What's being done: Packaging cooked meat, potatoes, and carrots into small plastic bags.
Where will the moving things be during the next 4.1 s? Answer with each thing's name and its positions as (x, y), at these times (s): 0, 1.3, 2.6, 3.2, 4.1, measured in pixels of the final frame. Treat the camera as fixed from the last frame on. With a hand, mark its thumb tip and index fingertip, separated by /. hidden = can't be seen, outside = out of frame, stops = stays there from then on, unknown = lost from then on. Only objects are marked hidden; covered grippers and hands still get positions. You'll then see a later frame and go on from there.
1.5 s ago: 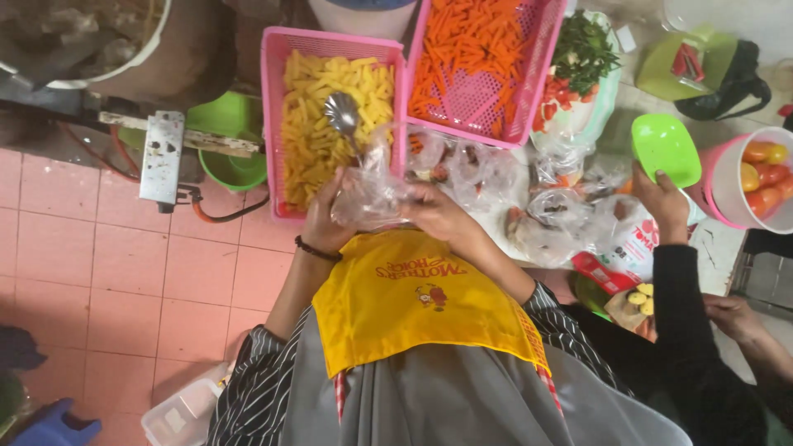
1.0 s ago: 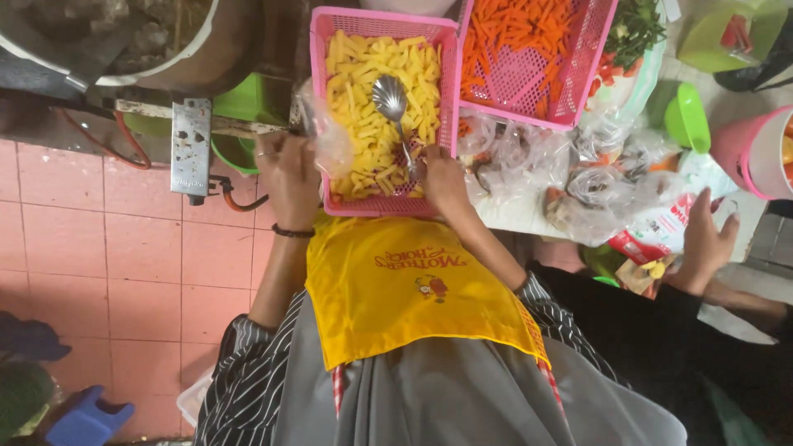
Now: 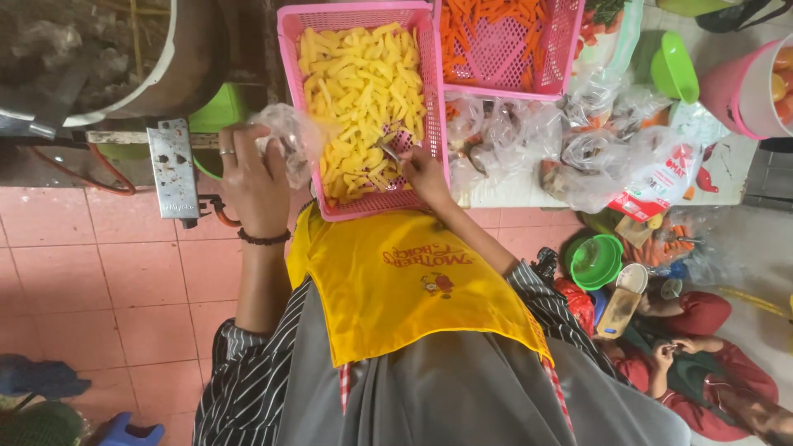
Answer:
small clear plastic bag: (291, 139) (369, 130) (350, 142) (358, 135) (380, 142)
metal serving spoon: (392, 145) (390, 136) (485, 25) (495, 34) (465, 35)
left hand: (270, 146)/(264, 131) (369, 151)/(355, 105) (319, 157)/(329, 126) (335, 147)/(339, 113) (355, 169)/(358, 107)
right hand: (407, 163)/(407, 159) (452, 181)/(440, 151) (499, 55)/(499, 51) (511, 68)/(509, 67) (496, 57)/(495, 53)

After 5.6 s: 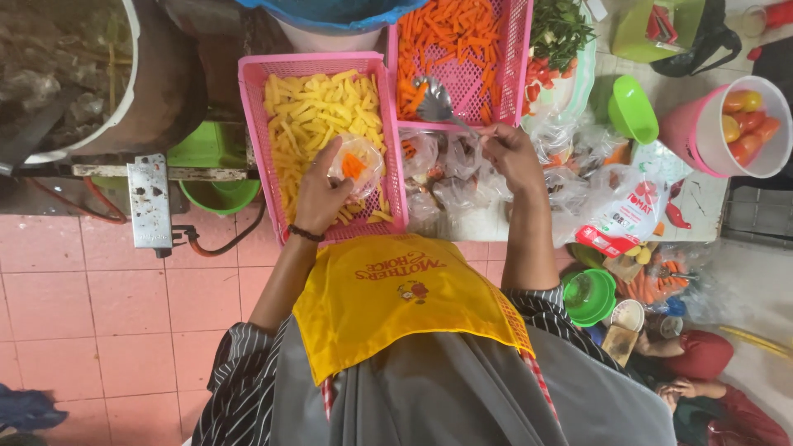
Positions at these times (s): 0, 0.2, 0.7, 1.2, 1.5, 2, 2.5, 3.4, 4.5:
small clear plastic bag: (356, 166) (354, 166) (348, 173) (352, 177) (360, 179) (363, 181) (379, 182) (434, 199) (399, 201)
metal serving spoon: (439, 104) (409, 134) (565, 113) (553, 97) (556, 97) (544, 114) (568, 109) (621, 280) (635, 291)
left hand: (346, 179)/(336, 137) (343, 179)/(334, 138) (329, 188)/(331, 146) (337, 192)/(333, 153) (344, 192)/(344, 155) (349, 194)/(347, 155) (363, 194)/(364, 153) (417, 204)/(434, 167) (390, 201)/(398, 170)
right hand: (483, 141)/(479, 137) (472, 165)/(465, 155) (572, 134)/(568, 130) (551, 128)/(550, 125) (552, 131)/(552, 125) (545, 135)/(542, 134) (543, 140)/(544, 137) (479, 264)/(485, 241) (492, 277)/(490, 248)

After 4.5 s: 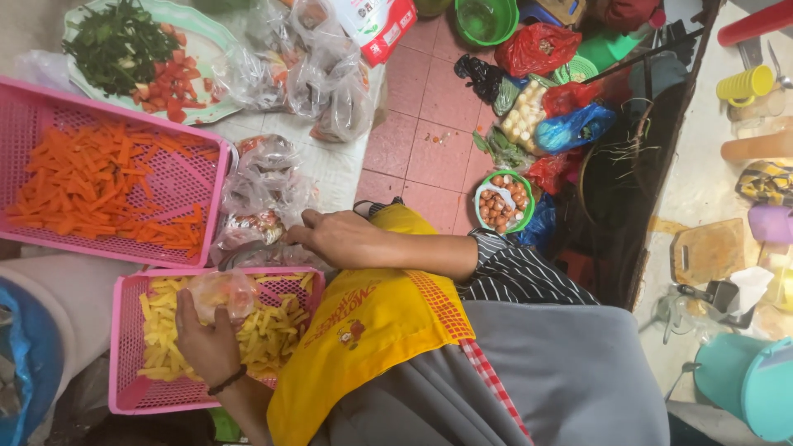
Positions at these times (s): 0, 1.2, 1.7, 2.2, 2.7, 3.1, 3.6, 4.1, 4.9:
small clear plastic bag: (224, 296) (151, 337) outside outside outside outside outside outside outside
metal serving spoon: (248, 248) (63, 285) (65, 322) outside outside hidden hidden hidden hidden
left hand: (219, 308)/(186, 293) (161, 359)/(102, 346) outside outside outside outside outside outside outside
right hand: (319, 244)/(287, 237) (234, 215)/(212, 206) (187, 231)/(161, 221) outside outside outside/(7, 424) outside outside outside

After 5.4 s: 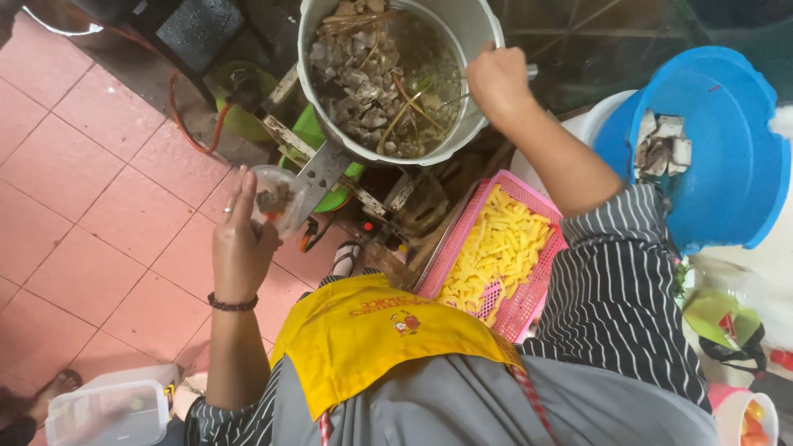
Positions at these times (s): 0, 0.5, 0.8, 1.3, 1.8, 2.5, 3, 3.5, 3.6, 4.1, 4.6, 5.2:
small clear plastic bag: (275, 201) (276, 207) (288, 205) (291, 204) (300, 172) (274, 206) (265, 214) (265, 213) (266, 212) (256, 217) (242, 218) (247, 216)
metal tongs: (465, 94) (474, 84) (477, 72) (430, 77) (411, 94) (422, 89) (437, 107) (445, 104) (447, 101) (433, 117) (443, 81) (430, 93)
left hand: (265, 224)/(250, 171) (264, 237)/(249, 184) (274, 230)/(262, 178) (277, 231)/(269, 176) (279, 201)/(282, 146) (256, 236)/(249, 180) (250, 244)/(239, 189) (252, 242)/(240, 188) (252, 242)/(241, 188) (245, 250)/(229, 194) (232, 248)/(216, 197) (236, 248)/(222, 196)
right hand: (482, 77)/(485, 77) (513, 76)/(517, 74) (515, 72)/(516, 63) (468, 77)/(470, 69) (472, 95)/(470, 79) (450, 103)/(455, 88) (469, 102)/(468, 105) (489, 101)/(488, 106) (492, 98)/(491, 102) (468, 104)/(469, 107) (480, 81)/(482, 83) (457, 84)/(457, 85)

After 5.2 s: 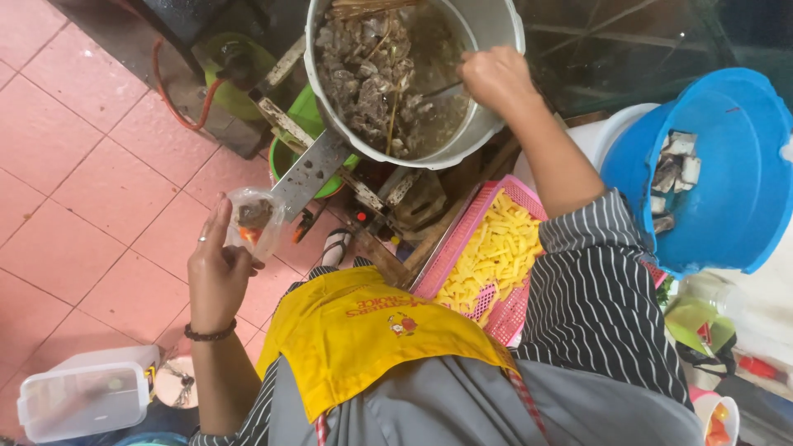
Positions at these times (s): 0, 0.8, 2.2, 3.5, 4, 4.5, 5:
small clear plastic bag: (254, 221) (307, 182) (325, 172) (582, 264) (625, 367) (665, 364) (611, 345)
metal tongs: (444, 90) (417, 125) (417, 16) hidden hidden hidden hidden
left hand: (243, 253)/(228, 200) (282, 222)/(280, 167) (297, 216)/(303, 156) (640, 292)/(670, 301) (679, 402)/(700, 413) (722, 414)/(755, 420) (681, 396)/(701, 396)
right hand: (470, 80)/(470, 80) (463, 118)/(460, 105) (349, 48)/(376, 40) (599, 372)/(623, 357) (471, 433)/(487, 415) outside outside

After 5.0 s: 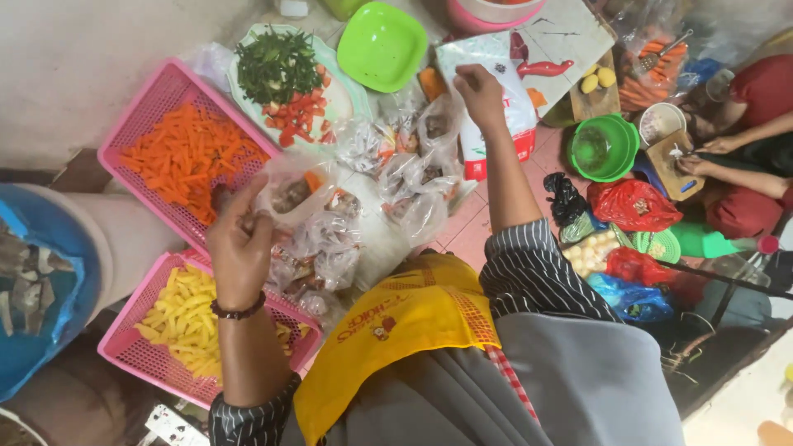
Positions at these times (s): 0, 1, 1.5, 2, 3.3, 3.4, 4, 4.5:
small clear plastic bag: (295, 190) (430, 76) (409, 86) stops
white and red TOMAT packet: (493, 97) (504, 102) (503, 92) (498, 83) (469, 118) stops
small clear plastic bag: hidden hidden hidden (511, 109) (292, 270) (292, 270) (319, 272) (310, 252)
left hand: (264, 217)/(262, 179) (415, 85)/(428, 55) (396, 120)/(401, 92) (378, 170)/(379, 150) (263, 283)/(237, 281) (267, 282)/(236, 277) (328, 273)/(289, 263) (342, 285)/(322, 282)
right hand: (457, 79)/(460, 69) (532, 113)/(563, 94) (506, 140)/(526, 127) (525, 85)/(517, 98) (436, 162)/(415, 168) (431, 176)/(413, 173) (365, 307)/(343, 260) (355, 242)/(351, 233)

